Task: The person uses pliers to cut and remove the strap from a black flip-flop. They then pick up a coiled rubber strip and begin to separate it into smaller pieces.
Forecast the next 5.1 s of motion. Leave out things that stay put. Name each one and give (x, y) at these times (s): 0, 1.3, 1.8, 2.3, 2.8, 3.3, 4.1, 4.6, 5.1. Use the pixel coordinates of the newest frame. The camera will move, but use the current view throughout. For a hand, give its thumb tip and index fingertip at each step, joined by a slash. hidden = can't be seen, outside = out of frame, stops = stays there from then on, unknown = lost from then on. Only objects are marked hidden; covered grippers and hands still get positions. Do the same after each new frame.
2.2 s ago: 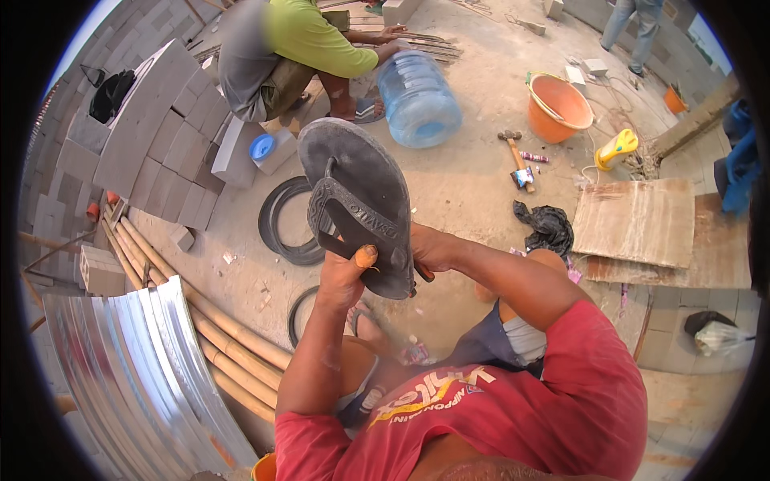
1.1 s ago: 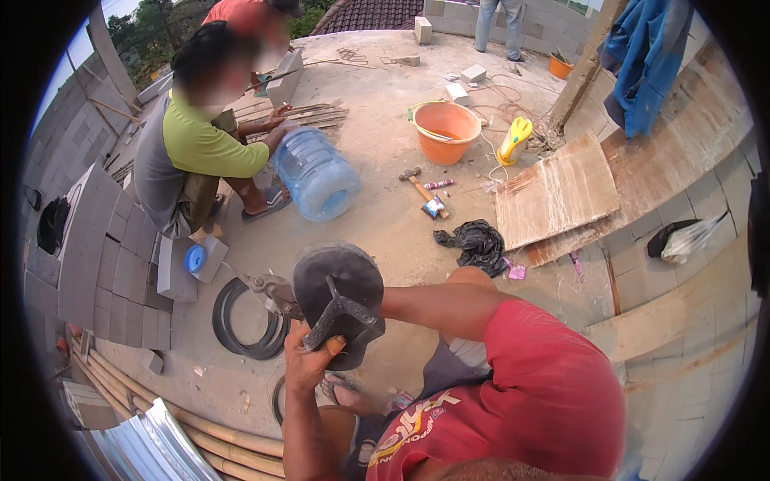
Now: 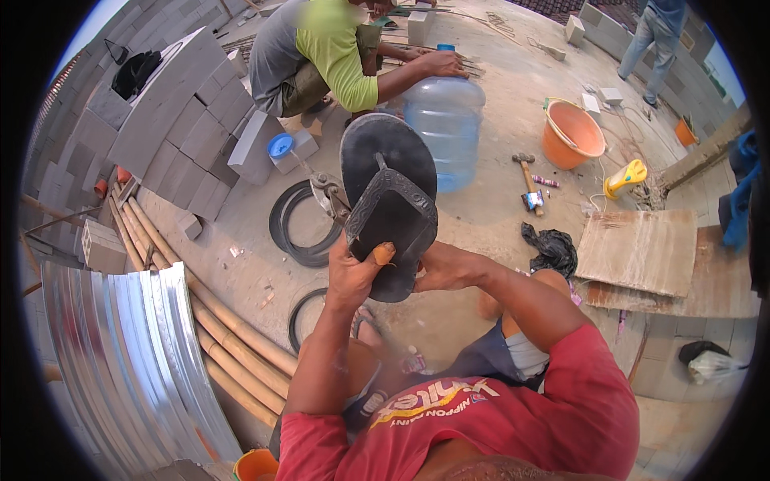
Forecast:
black flip-flop: (389, 204) (309, 212) (273, 216) (306, 207) (326, 210) (346, 212) (350, 210) (369, 217) (331, 207)
orange-handled cutting pliers: (333, 200) (409, 198) (438, 288) (414, 295) stops
left hand: (390, 244)/(384, 223) (314, 237)/(319, 222) (286, 224)/(282, 209) (328, 227)/(321, 205) (346, 228)/(344, 206) (354, 232)/(360, 212) (360, 228)/(361, 215) (368, 233)/(378, 221) (341, 217)/(342, 206)
right hand: (407, 294)/(386, 259) (451, 221)/(455, 213) (457, 299)/(463, 285) (375, 260)/(375, 249) (394, 258)/(394, 260) (394, 271)/(394, 275) (396, 269)/(397, 275) (411, 280)/(406, 286) (399, 295)/(395, 269)

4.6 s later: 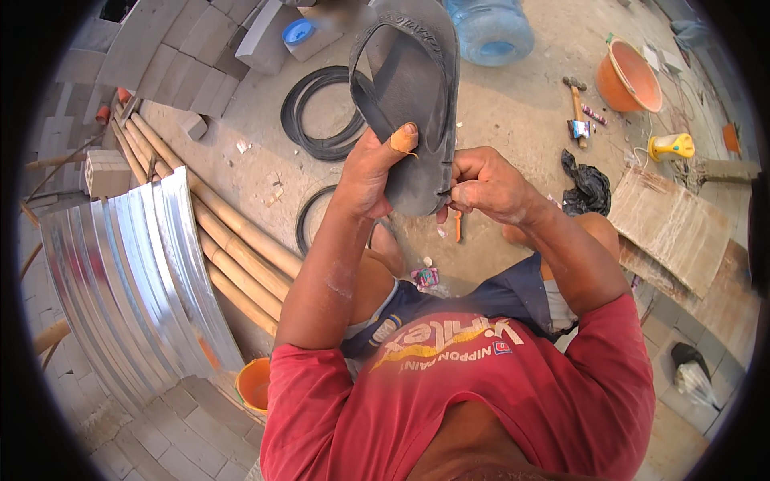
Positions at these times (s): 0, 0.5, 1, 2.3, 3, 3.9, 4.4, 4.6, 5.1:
black flip-flop: (411, 102) (359, 87) (440, 130) (379, 159) (375, 157) (354, 162) (348, 166) (346, 171) (377, 182)
orange-handled cutting pliers: (458, 219) (458, 219) (458, 219) (458, 219) (474, 131) (442, 136) (462, 162) (476, 156) (490, 110)
left hand: (410, 122)/(421, 110) (372, 100)/(373, 87) (424, 160)/(412, 136) (385, 135)/(375, 132) (379, 136)/(370, 129) (351, 119)/(356, 120) (351, 142)/(352, 138) (347, 128)/(351, 132) (359, 114)/(395, 134)
right hand: (458, 194)/(450, 201) (438, 210)/(433, 174) (480, 124)/(480, 129) (462, 234)/(489, 198) (476, 214)/(487, 198) (490, 156)/(457, 135) (490, 189)/(481, 138) (487, 213)/(460, 170) (485, 170)/(489, 110)

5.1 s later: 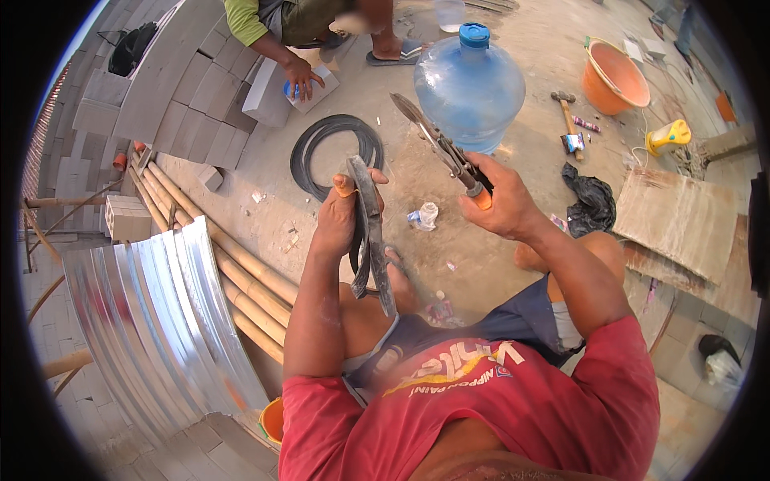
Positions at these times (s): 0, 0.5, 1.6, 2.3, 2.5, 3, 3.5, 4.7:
black flip-flop: (367, 226) (332, 212) (336, 226) (337, 228) (336, 228) (328, 232) (324, 239) (332, 218)
orange-handled cutting pliers: (448, 150) (430, 215) (434, 220) (434, 218) (433, 218) (431, 229) (432, 232) (418, 205)
left hand: (342, 170)/(380, 182) (328, 174)/(317, 145) (343, 201)/(337, 176) (344, 200)/(340, 176) (341, 201)/(338, 176) (333, 205)/(328, 182) (327, 207)/(330, 184) (313, 186)/(312, 163)
right hand: (465, 203)/(461, 147) (471, 249)/(439, 197) (470, 255)/(444, 205) (470, 250)/(446, 203) (468, 249)/(452, 212) (467, 258)/(455, 231) (475, 264)/(448, 223) (444, 247)/(435, 188)

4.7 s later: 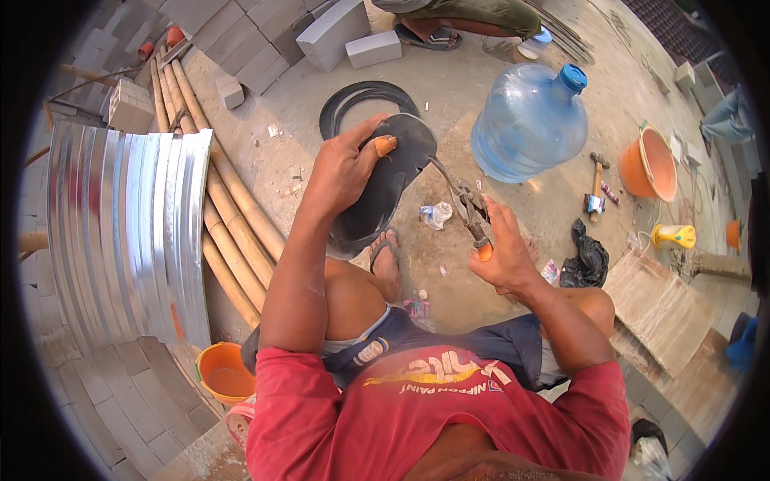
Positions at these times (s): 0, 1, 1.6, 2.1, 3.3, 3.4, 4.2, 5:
black flip-flop: (383, 183) (383, 185) (383, 189) (391, 197) (416, 242) (425, 248) (465, 186) (367, 113)
orange-handled cutting pliers: (466, 204) (470, 205) (475, 208) (490, 214) (503, 201) (505, 201) (560, 179) (495, 233)
left hand: (378, 142)/(384, 117) (385, 143)/(385, 123) (386, 142)/(388, 122) (392, 137)/(400, 140) (429, 214)/(440, 199) (437, 220)/(449, 205) (477, 218)/(493, 212) (405, 117)/(412, 122)
right hand: (473, 255)/(488, 196) (487, 250)/(493, 192) (492, 246)/(495, 213) (489, 262)/(477, 223) (493, 235)/(488, 216) (492, 235)/(487, 216) (543, 204)/(533, 179) (503, 278)/(486, 249)

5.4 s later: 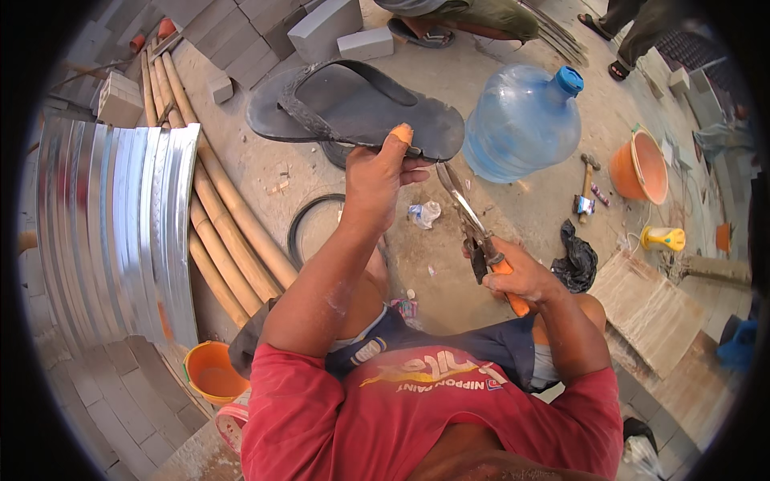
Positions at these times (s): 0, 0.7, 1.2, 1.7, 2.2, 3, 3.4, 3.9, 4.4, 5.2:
black flip-flop: (356, 111) (360, 110) (357, 110) (353, 107) (350, 108) (341, 109) (340, 110) (343, 109) (339, 106) (375, 118)
orange-handled cutting pliers: (479, 236) (481, 234) (483, 235) (482, 238) (481, 238) (480, 241) (480, 244) (481, 244) (478, 243) (527, 200)
left hand: (405, 124)/(412, 128) (415, 131)/(417, 132) (415, 131)/(418, 124) (404, 126)/(412, 127) (406, 133)/(416, 132) (403, 134)/(402, 117) (400, 135)/(397, 120) (398, 136)/(398, 123) (408, 146)/(410, 145) (416, 148)/(420, 148)
right hand: (488, 283)/(471, 257) (486, 278)/(481, 233) (491, 280)/(481, 258) (486, 281)/(482, 227) (487, 281)/(481, 232) (484, 279)/(473, 246) (483, 283)/(478, 256) (487, 280)/(479, 253) (483, 280)/(487, 265) (507, 241)/(507, 215)

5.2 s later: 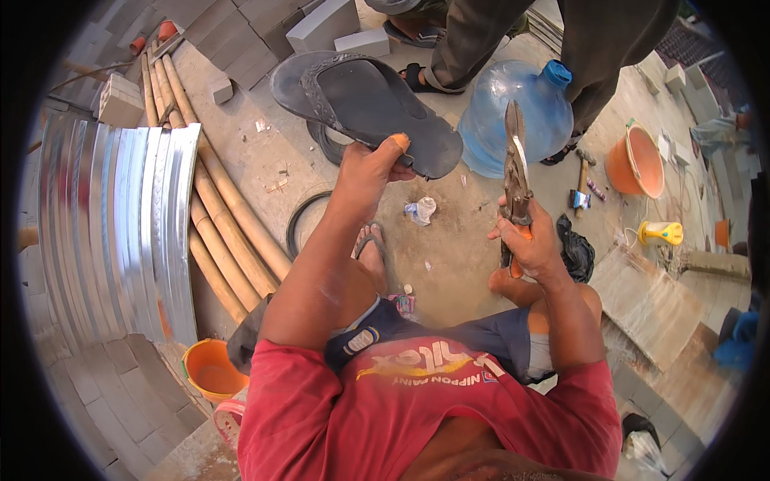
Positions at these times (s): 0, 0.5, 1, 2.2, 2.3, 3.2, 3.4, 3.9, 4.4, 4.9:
black flip-flop: (367, 111) (461, 171) (494, 150) (466, 145) (466, 157) (499, 154) (462, 157) (441, 139) (348, 104) (360, 112)
orange-handled cutting pliers: (516, 186) (523, 176) (546, 162) (571, 167) (578, 168) (613, 169) (582, 158) (572, 142) (473, 207) (472, 211)
left hand: (406, 138)/(411, 138) (465, 222)/(456, 219) (473, 215)/(465, 226) (450, 174)/(452, 151) (446, 183)/(450, 158) (469, 237)/(471, 205) (508, 207)/(502, 184) (471, 162)/(483, 157) (385, 119)/(393, 109) (399, 124)/(406, 113)
right hand: (498, 227)/(497, 202) (499, 218)/(501, 192) (515, 199)/(531, 175) (538, 193)/(540, 168) (549, 187)/(549, 165) (592, 177)/(584, 167) (564, 170)/(552, 159) (545, 175)/(533, 146) (478, 251)/(474, 196) (474, 255)/(468, 196)

